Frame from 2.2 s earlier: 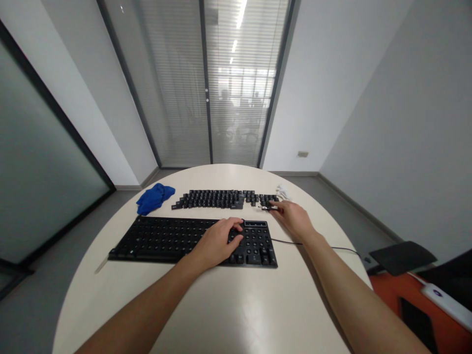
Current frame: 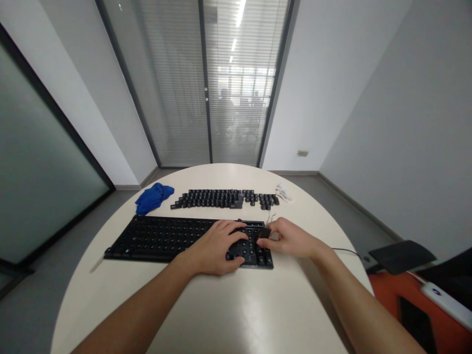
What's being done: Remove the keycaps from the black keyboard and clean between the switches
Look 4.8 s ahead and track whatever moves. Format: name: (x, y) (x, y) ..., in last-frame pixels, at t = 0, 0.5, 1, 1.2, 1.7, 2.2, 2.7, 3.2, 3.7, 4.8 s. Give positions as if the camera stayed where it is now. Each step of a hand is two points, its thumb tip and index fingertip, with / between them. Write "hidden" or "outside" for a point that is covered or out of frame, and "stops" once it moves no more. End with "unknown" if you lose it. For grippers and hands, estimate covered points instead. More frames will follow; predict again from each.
wire keycap puller: (265, 233) (265, 233) (268, 229) (269, 227) (258, 225) (258, 221) (259, 218) (258, 219) (260, 216) (265, 224)
small black keycap: (261, 257) (261, 256) (258, 248) (257, 245) (242, 235) (244, 233) (244, 233) (243, 237) (243, 232) (246, 224)
left hand: (240, 260)/(250, 242) (240, 261)/(250, 242) (240, 260)/(250, 241) (241, 261)/(250, 241) (242, 239)/(243, 232) (242, 237)/(244, 230) (242, 235)/(245, 232) (243, 238)/(247, 235) (243, 236)/(246, 233) (239, 235)/(243, 224)

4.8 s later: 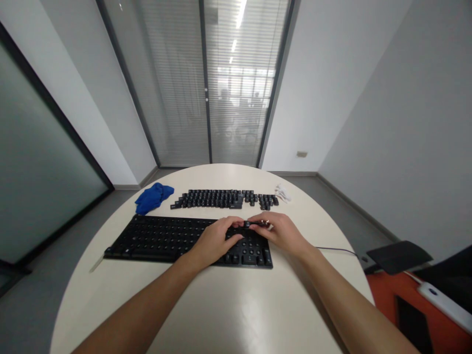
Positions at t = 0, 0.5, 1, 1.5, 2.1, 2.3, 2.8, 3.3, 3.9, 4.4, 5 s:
wire keycap puller: (265, 224) (288, 208) (280, 206) (279, 205) (287, 203) (281, 209) (269, 228) (266, 232) (264, 231) (265, 236) (270, 245)
small black keycap: (246, 224) (276, 208) stops
left hand: (240, 235)/(244, 224) (239, 239)/(245, 224) (240, 240)/(245, 225) (240, 241)/(246, 227) (248, 265)/(255, 238) (245, 266)/(252, 238) (250, 265)/(252, 238) (249, 266)/(252, 239) stops
right hand: (252, 227)/(247, 223) (280, 209)/(280, 207) (278, 210)/(280, 212) (276, 209)/(276, 205) (278, 202)/(279, 204) (270, 206)/(266, 211) (256, 234)/(259, 240) (260, 220)/(262, 230) (257, 220)/(260, 232) (258, 228)/(261, 239) (261, 255)/(267, 259)

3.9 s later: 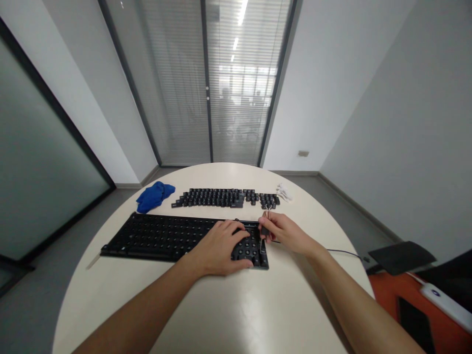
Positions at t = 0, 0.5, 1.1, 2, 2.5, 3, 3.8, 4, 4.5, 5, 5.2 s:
wire keycap puller: (265, 230) (265, 236) (270, 245) (269, 238) (265, 221) (259, 223) (258, 221) stops
long black keycap: (263, 259) (263, 259) (263, 259) (261, 256) (250, 234) (244, 231) stops
left hand: (250, 266)/(253, 238) (250, 268)/(252, 238) (251, 268)/(251, 238) (250, 268)/(251, 238) (248, 243)/(248, 233) (242, 236)/(243, 231) (241, 235)/(242, 228) (241, 235)/(242, 229) (240, 231)/(242, 224) (242, 231)/(242, 224) (243, 234)/(245, 228)
right hand: (258, 219)/(260, 231) (259, 227)/(262, 239) (262, 255)/(268, 259) (261, 242)/(269, 253) (255, 224)/(248, 225) (248, 224)/(240, 223) (247, 221)/(248, 231) (246, 221)/(247, 231) (248, 217)/(248, 228) stops

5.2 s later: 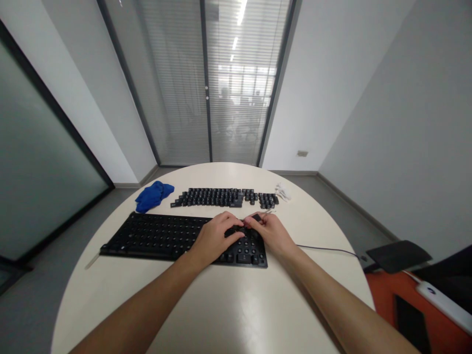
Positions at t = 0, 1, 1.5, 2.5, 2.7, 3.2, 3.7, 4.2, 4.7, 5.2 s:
wire keycap puller: (256, 218) (260, 215) (261, 219) (283, 205) (287, 205) (288, 207) (288, 207) (273, 217) (262, 238) (261, 245)
long black keycap: (240, 229) (238, 218) (246, 221) (278, 208) stops
left hand: (242, 233)/(243, 227) (237, 225)/(238, 220) (243, 236)/(241, 224) (240, 237)/(241, 224) (241, 237)/(242, 224) (240, 237)/(241, 224) (238, 236)/(241, 225) (239, 250)/(244, 232) stops
right hand: (245, 218)/(244, 227) (253, 212)/(248, 218) (246, 225)/(248, 216) (280, 212)/(279, 206) (280, 208)/(282, 203) (281, 207)/(284, 212) (282, 206)/(285, 212) (270, 205)/(261, 216) (249, 239)/(259, 246) (251, 255)/(251, 254)

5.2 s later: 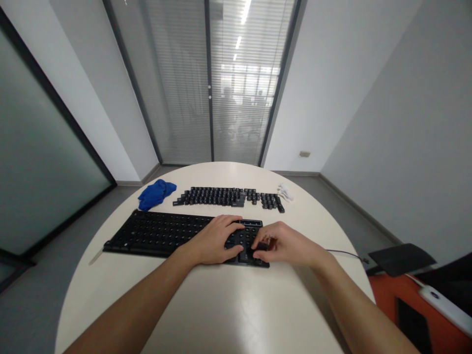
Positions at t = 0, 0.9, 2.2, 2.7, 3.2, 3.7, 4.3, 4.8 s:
wire keycap puller: (264, 245) (267, 223) (260, 220) (272, 214) (269, 216) (268, 223) (262, 225) (282, 210)
small black keycap: (257, 259) (252, 237) (245, 233) (246, 232) (247, 231) (248, 230) (247, 229) (269, 210)
left hand: (241, 249)/(247, 229) (243, 246)/(246, 229) (243, 234)/(246, 232) (249, 246)/(256, 239) (255, 247)/(257, 245) (245, 235)/(248, 225) stops
right hand: (254, 255)/(254, 254) (256, 227)/(253, 234) (249, 220)/(247, 232) (261, 210)/(255, 217) (259, 215)/(255, 221) (256, 224)/(252, 226) (250, 229)/(249, 232) (271, 211)/(270, 211)

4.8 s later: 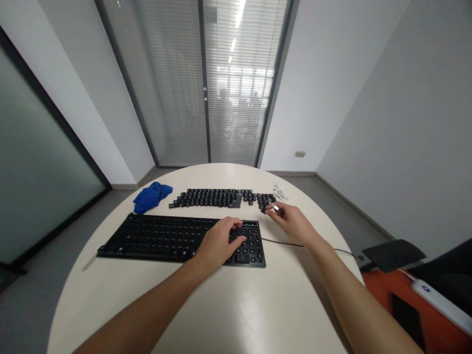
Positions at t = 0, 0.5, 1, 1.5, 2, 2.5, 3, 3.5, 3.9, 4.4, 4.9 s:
wire keycap puller: (277, 209) (279, 211) (278, 209) (278, 210) (270, 217) (256, 235) (258, 233) (264, 235) (264, 234) (264, 241) (265, 243)
right hand: (266, 211)/(265, 211) (274, 212)/(275, 210) (273, 211)/(275, 209) (274, 210)/(275, 207) (263, 211)/(253, 216) (241, 239)/(247, 242) (246, 235)/(247, 237) (248, 247)/(248, 240) (248, 244)/(251, 237) (255, 247)/(260, 244) (257, 247)/(261, 245)

